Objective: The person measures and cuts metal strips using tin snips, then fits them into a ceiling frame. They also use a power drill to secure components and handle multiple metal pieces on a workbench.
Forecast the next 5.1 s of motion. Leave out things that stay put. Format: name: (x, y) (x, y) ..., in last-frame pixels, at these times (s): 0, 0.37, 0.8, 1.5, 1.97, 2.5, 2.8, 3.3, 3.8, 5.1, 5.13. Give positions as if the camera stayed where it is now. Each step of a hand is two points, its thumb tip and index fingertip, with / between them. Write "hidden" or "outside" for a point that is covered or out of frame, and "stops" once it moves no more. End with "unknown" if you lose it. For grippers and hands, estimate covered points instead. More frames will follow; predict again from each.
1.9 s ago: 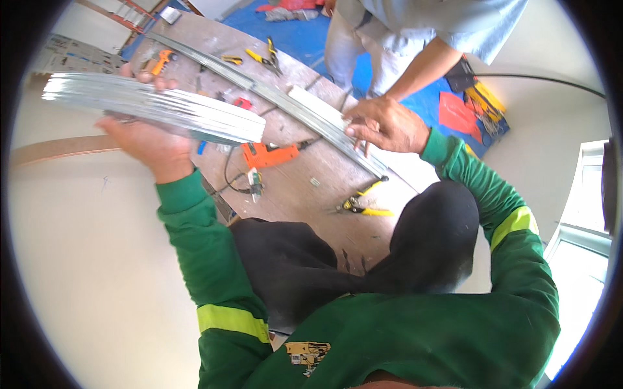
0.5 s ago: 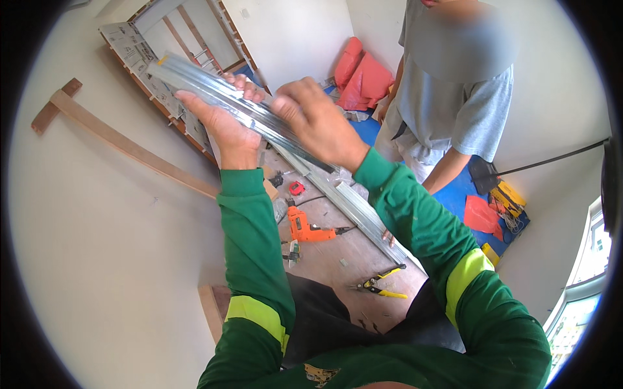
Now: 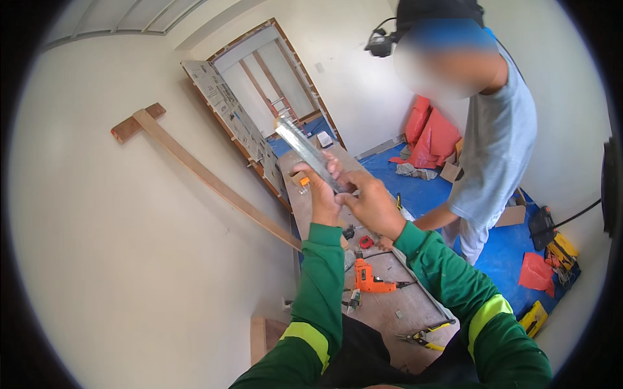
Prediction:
bundle of short silver metal strips: (316, 163) (334, 184) (346, 183) (359, 188) (371, 198) (373, 188) (380, 183) (358, 198) (364, 184) (360, 190) (358, 191)
left hand: (286, 165)/(326, 157) (302, 153)/(329, 164) (326, 146)/(340, 149) (346, 155)/(357, 151) (362, 155)/(361, 151) (377, 170)/(378, 157) (388, 161)/(383, 160) (320, 153)/(333, 150) (367, 175)/(369, 171) (367, 184)/(362, 175) (365, 184)/(360, 175)
right hand: (341, 199)/(343, 182) (336, 208)/(344, 194) (345, 202)/(357, 196) (355, 187)/(361, 184) (364, 192)/(373, 191) (376, 163)/(377, 156) (386, 149)/(393, 150) (369, 212)/(370, 207) (369, 210)/(366, 202) (368, 203)/(368, 204) (367, 202)/(368, 204)

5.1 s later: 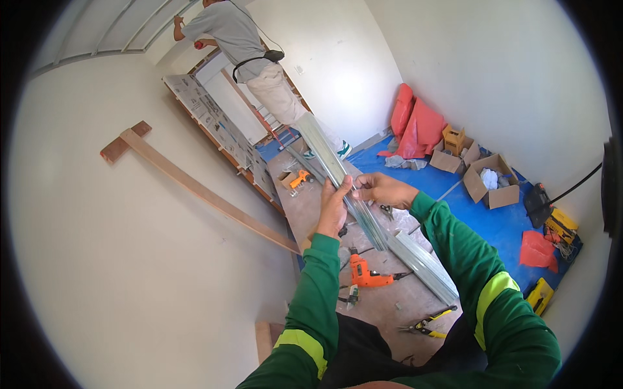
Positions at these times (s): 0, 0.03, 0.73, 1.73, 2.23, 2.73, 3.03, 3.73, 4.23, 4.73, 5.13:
bundle of short silver metal strips: (343, 183) (341, 183) (336, 174) (334, 177) (336, 175) (338, 174) (338, 175) (338, 174) (329, 167) (325, 163) (323, 163)
left hand: (349, 176)/(344, 168) (347, 175)/(342, 168) (338, 164)/(338, 160) (334, 161)/(335, 158) (337, 159)/(339, 156) (338, 160)/(344, 160) (338, 160)/(344, 160) (339, 158)/(343, 157) (335, 154)/(330, 148) (331, 154)/(328, 143) (323, 152)/(325, 144)
right hand: (352, 194)/(353, 196) (351, 194)/(352, 196) (343, 185)/(343, 188) (337, 184)/(338, 187) (339, 182)/(341, 185) (340, 182)/(342, 184) (340, 181)/(342, 184) (341, 180)/(341, 182) (336, 181)/(337, 183) (337, 179)/(337, 180) (334, 180)/(334, 175)

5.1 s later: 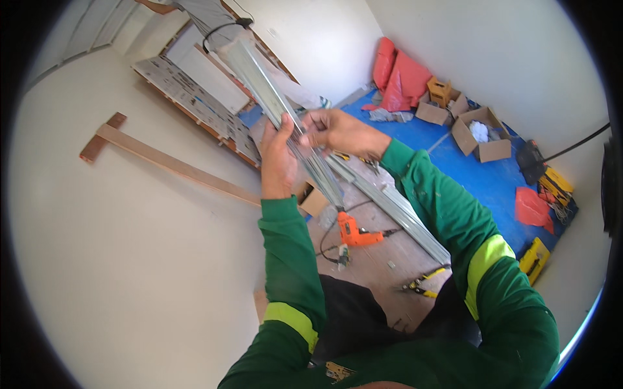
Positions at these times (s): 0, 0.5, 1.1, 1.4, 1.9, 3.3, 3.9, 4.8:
bundle of short silver metal strips: (288, 124) (318, 124) (306, 140) (307, 137) (315, 134) (321, 141) (335, 147) (331, 168)
left hand: (286, 114)/(291, 105) (320, 110)/(316, 108) (297, 111)/(291, 107) (305, 111)/(294, 114) (312, 116)/(313, 117) (284, 128)/(318, 121) (288, 128)/(326, 125) (268, 144)/(297, 141)
right hand: (301, 141)/(302, 137) (320, 132)/(328, 129) (328, 170)/(331, 170) (328, 170)/(334, 167) (326, 141)/(327, 140) (334, 135)/(335, 146) (341, 140)/(339, 150) (336, 169)/(337, 182)

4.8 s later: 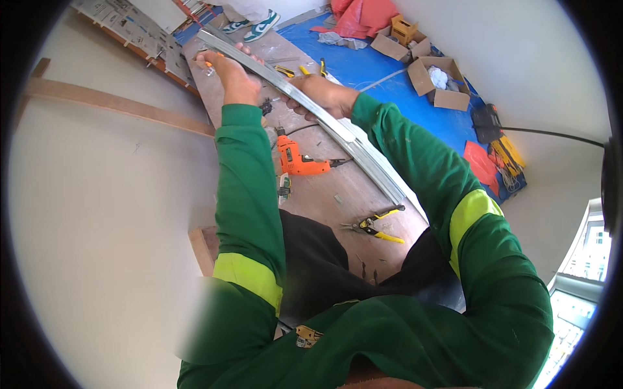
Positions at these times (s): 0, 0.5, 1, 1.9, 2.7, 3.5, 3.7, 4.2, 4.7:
bundle of short silver metal strips: (279, 83) (286, 70) (288, 56) (258, 43) (303, 23) (304, 37) (304, 50) (295, 56) (321, 77)
left hand: (201, 53)/(240, 48) (246, 23)/(241, 23) (273, 23)/(287, 25) (221, 13)/(252, 13) (304, 27)/(306, 32) (319, 53)/(308, 43) (294, 42)/(292, 41) (265, 35)/(265, 28) (225, 34)/(232, 12)
right hand: (285, 84)/(285, 101) (309, 63)/(294, 97) (312, 54)/(300, 95) (300, 38)/(292, 66) (316, 24)/(326, 34) (322, 54)/(322, 46) (327, 67)/(325, 61) (329, 79)/(325, 71) (314, 78)/(306, 84)

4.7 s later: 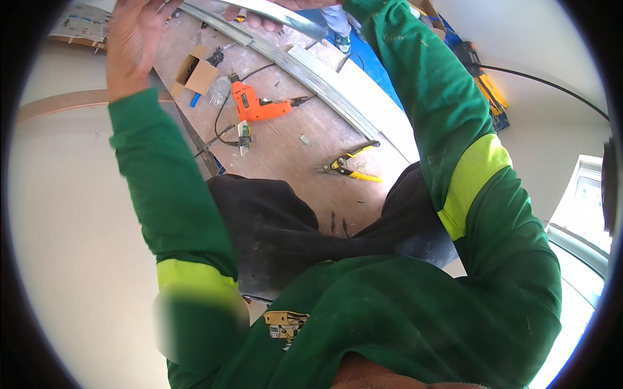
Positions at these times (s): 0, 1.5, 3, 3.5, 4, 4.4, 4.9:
bundle of short silver metal strips: (263, 8) (273, 157) stops
left hand: outside (258, 163)/(264, 166) unknown
right hand: (250, 8)/(243, 18) (309, 136)/(308, 123) (325, 138)/(327, 128) unknown

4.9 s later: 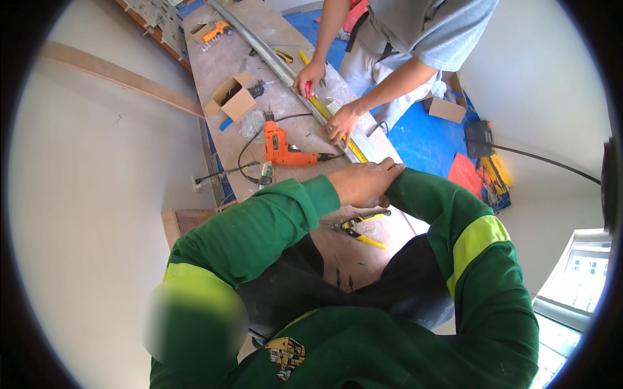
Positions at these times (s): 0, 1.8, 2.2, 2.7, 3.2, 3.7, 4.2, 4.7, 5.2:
left hand: (387, 204)/(402, 166) (379, 226)/(390, 181) (378, 217)/(388, 168) (359, 182)/(367, 163) (330, 178)/(334, 166) (307, 171)/(307, 161) (309, 171)/(313, 157) (311, 170)/(311, 156) (312, 169)/(317, 156)

